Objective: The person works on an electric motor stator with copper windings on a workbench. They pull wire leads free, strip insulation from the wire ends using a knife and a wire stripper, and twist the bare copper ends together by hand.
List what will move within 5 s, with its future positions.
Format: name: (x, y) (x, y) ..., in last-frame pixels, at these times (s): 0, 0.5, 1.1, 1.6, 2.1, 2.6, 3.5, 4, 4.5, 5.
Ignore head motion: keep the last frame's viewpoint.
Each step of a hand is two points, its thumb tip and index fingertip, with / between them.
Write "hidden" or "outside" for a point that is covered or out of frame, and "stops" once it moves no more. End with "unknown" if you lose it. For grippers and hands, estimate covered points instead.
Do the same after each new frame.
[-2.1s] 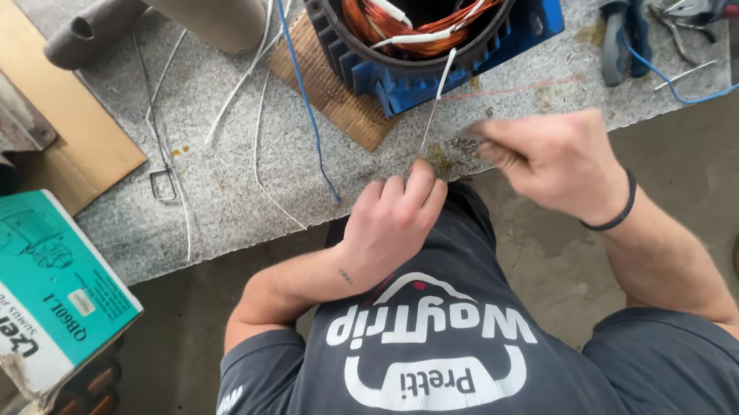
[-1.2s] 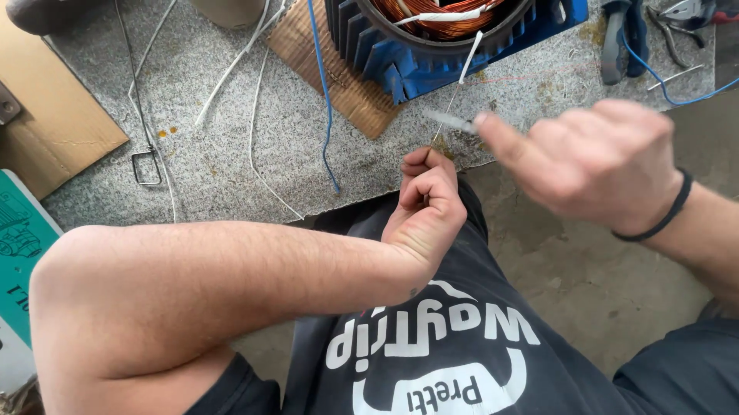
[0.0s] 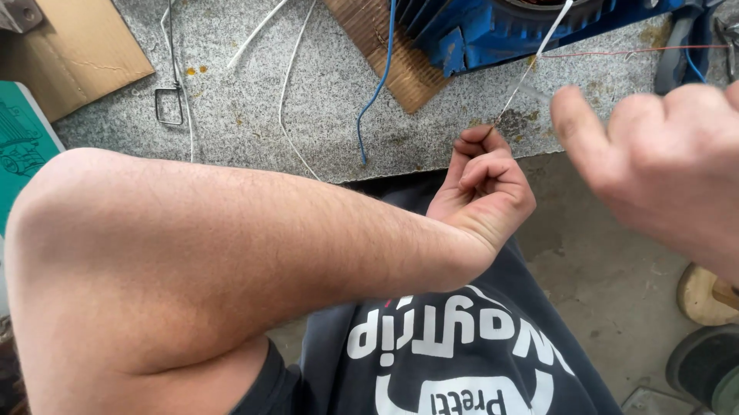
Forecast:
steel knife: (537, 91) (535, 93) (543, 91) (528, 100) (517, 103) (497, 169) (467, 149) (486, 154) (454, 137) (463, 140)
copper wire lead: (516, 91) (521, 92) (503, 112) (489, 117) (466, 120) (459, 132) (457, 124) (463, 127) (461, 123) (457, 136)
left hand: (465, 135)/(458, 138) (467, 133)/(460, 136) (461, 175)/(458, 158) (467, 192)/(465, 190) (413, 181)/(425, 186) (416, 195)/(423, 200) (411, 185)/(414, 188) (393, 191)/(402, 195) (390, 181)/(394, 186) (394, 183)/(398, 194)
right hand: (620, 135)/(576, 85) (613, 131)/(572, 72) (580, 138)/(563, 103) (560, 156)/(548, 123) (536, 140)/(538, 105) (497, 187)/(489, 163) (480, 168)/(489, 150) (487, 169)/(492, 163) (462, 148)/(481, 131) (468, 155)/(486, 146)

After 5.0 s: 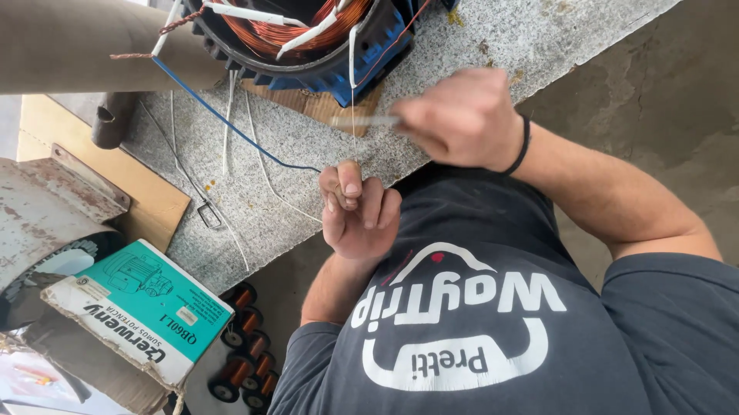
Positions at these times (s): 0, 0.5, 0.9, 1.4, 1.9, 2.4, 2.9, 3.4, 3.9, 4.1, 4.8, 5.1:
steel knife: (375, 120) (377, 143) (520, 88) (510, 71) (451, 213) (439, 209) (433, 210) (432, 209) (439, 96) (402, 80) (362, 97) (364, 107)
copper wire lead: (353, 129) (355, 128) (387, 122) (397, 134) (399, 121) (372, 113) (288, 114) (272, 133) stops
copper wire lead: (393, 45) (393, 45) (393, 45) (389, 108) (373, 162) (370, 184) (360, 173) (321, 153) (336, 168) (345, 159) (326, 153) (325, 155)
left hand: (327, 201)/(343, 205) (330, 207)/(344, 210) (364, 252)/(370, 249) (406, 174)/(431, 168) (412, 162)/(417, 168) (387, 134)/(392, 133) (233, 128)/(213, 118) (378, 161)/(382, 114) (403, 155)/(377, 178) (404, 146)/(375, 173) (408, 157)/(379, 167) (405, 158)/(376, 167)
right hand: (394, 127)/(400, 112) (402, 141)/(409, 127) (504, 109)/(502, 97) (440, 93)/(433, 70) (413, 146)/(418, 147) (411, 150)/(417, 144) (408, 152)/(416, 152) (407, 156)/(418, 152) (439, 119)/(421, 71) (408, 90)/(417, 65) (406, 77)/(394, 71) (405, 84)/(393, 83)

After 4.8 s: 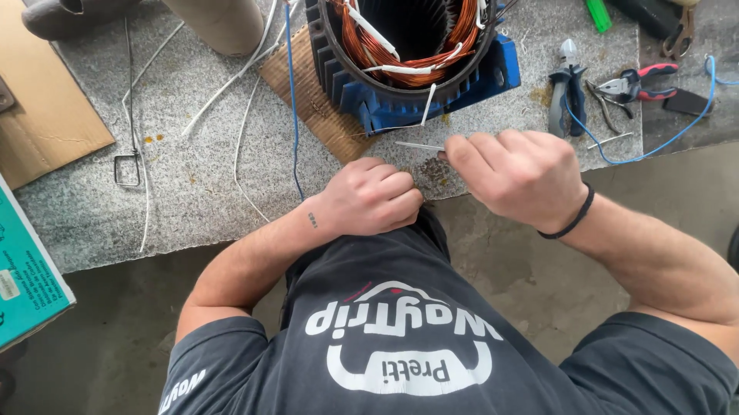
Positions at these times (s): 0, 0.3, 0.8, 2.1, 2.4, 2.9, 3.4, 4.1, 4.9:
steel knife: (427, 146) (430, 152) (425, 150) (423, 157) (427, 159) (429, 169) (424, 153) (433, 122) (419, 137)
copper wire lead: (417, 159) (417, 161) (423, 157) (419, 145) (417, 150) (412, 153) (400, 150) stops
left hand: (417, 206)/(399, 201) (415, 205)/(396, 199) (408, 196)/(397, 190) (408, 198)/(396, 194) (417, 206)/(400, 204) (412, 202)/(398, 206) (402, 200)/(386, 207) (378, 181)/(370, 205) (379, 183)/(370, 207)
right hand: (462, 151)/(461, 143) (463, 153)/(461, 148) (472, 149)/(470, 145) (466, 157)/(463, 147) (460, 155)/(471, 151) (451, 170)/(459, 162) (444, 158)/(454, 147) (433, 126)/(450, 125) (422, 139)/(441, 135)

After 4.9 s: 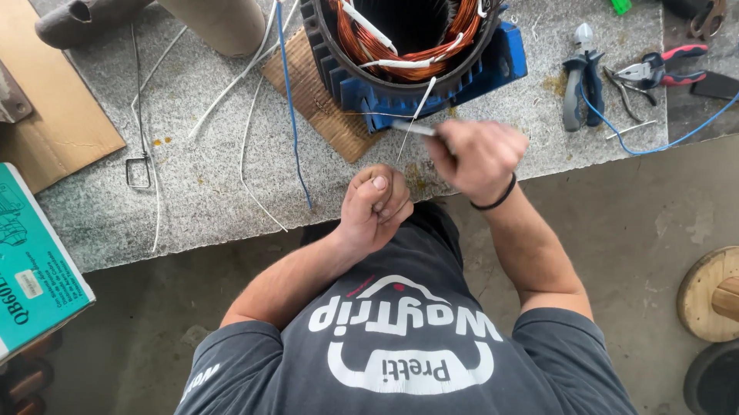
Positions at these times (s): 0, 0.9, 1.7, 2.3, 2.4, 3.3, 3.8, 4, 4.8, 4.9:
steel knife: (420, 129) (427, 149) (462, 138) (445, 128) (431, 161) (445, 117) (430, 127) (414, 161) (420, 162) (444, 115)
copper wire lead: (404, 142) (415, 136) (425, 139) (420, 140) (421, 137) (416, 139) stops
left hand: (381, 177)/(373, 202) (416, 194)/(393, 195) (414, 196)/(400, 190) (418, 198)/(401, 195) (418, 196)/(398, 194) (419, 202)/(400, 196) (409, 187)/(401, 198) (410, 186)/(396, 200) (402, 186)/(391, 198) (409, 190)/(395, 198)
right hand: (424, 132)/(442, 126) (456, 144)/(456, 138) (474, 149)/(481, 128) (458, 141)/(469, 132) (448, 169)/(455, 160) (454, 131)/(467, 128) (441, 138)/(439, 131) (424, 168)/(421, 156) (435, 172)/(439, 164) (459, 123)/(464, 122)

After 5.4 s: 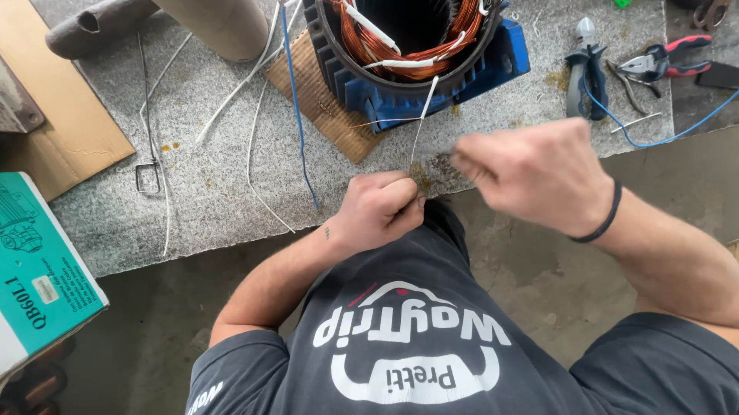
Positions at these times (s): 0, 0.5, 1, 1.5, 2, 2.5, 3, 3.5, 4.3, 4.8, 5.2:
steel knife: (450, 159) (448, 152) (442, 152) (412, 164) (430, 149) (409, 173) (415, 163) (409, 186) (481, 147) (456, 139) (435, 168)
copper wire lead: (413, 146) (412, 149) (392, 155) (388, 169) (400, 171) (416, 166) (426, 172) (425, 174) (439, 163) stops
left hand: (420, 199)/(399, 205) (419, 201)/(396, 206) (363, 194)/(354, 217) (367, 200)/(356, 223) (380, 212)/(367, 230) (393, 210)/(386, 234) (395, 212)/(390, 231) (395, 214)/(390, 232) (421, 216)/(410, 217) (422, 221)/(412, 219) (425, 223)/(413, 222)
right hand: (456, 159)/(467, 156) (464, 163)/(476, 160) (443, 158)/(454, 154) (423, 166)/(437, 166) (436, 157)/(449, 156) (405, 179)/(400, 168) (412, 175)/(404, 169) (407, 184)/(404, 178) (509, 162)/(502, 141) (480, 156)/(470, 141) (479, 156)/(458, 143)

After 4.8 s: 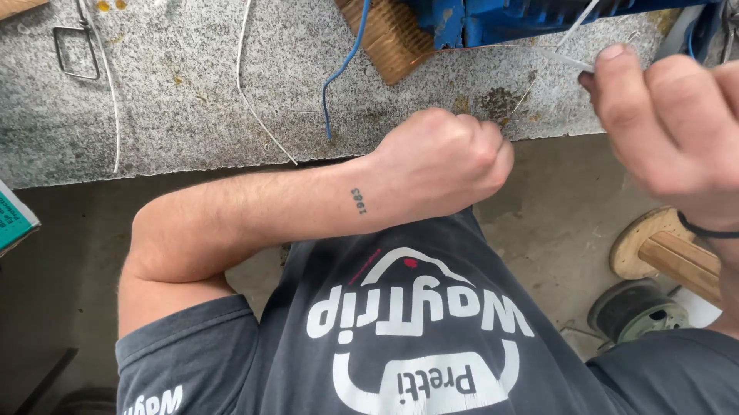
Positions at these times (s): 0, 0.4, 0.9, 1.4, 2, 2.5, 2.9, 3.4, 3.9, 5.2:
steel knife: (580, 63) (535, 101) (552, 84) (587, 43) (597, 128) (583, 110) (586, 112) hidden hidden (625, 81)
copper wire lead: (497, 47) (497, 47) (497, 47) (497, 47) (497, 47) (554, 90) (590, 116) (597, 153) (551, 150) (526, 102)
copper wire lead: (527, 92) (528, 88) (533, 88) (540, 78) (507, 136) (559, 133) (615, 129) (609, 154) (556, 149) (526, 104)
left hand: (471, 164)/(460, 159) (474, 167)/(461, 163) (478, 167)/(465, 160) (483, 166)/(471, 156) (442, 207)/(418, 209) (656, 145)/(675, 116) (625, 154)/(662, 141) (607, 176)/(599, 169) (529, 190)/(538, 178) (480, 171)/(501, 171)
right hand: (606, 99)/(604, 72) (615, 102)/(595, 74) (635, 92)/(612, 54) (634, 106)/(621, 70) (596, 134)/(620, 127) (576, 111)/(594, 101) (579, 117)/(595, 110) (565, 114)/(581, 101) (642, 121)/(550, 131) (712, 106)/(671, 127)

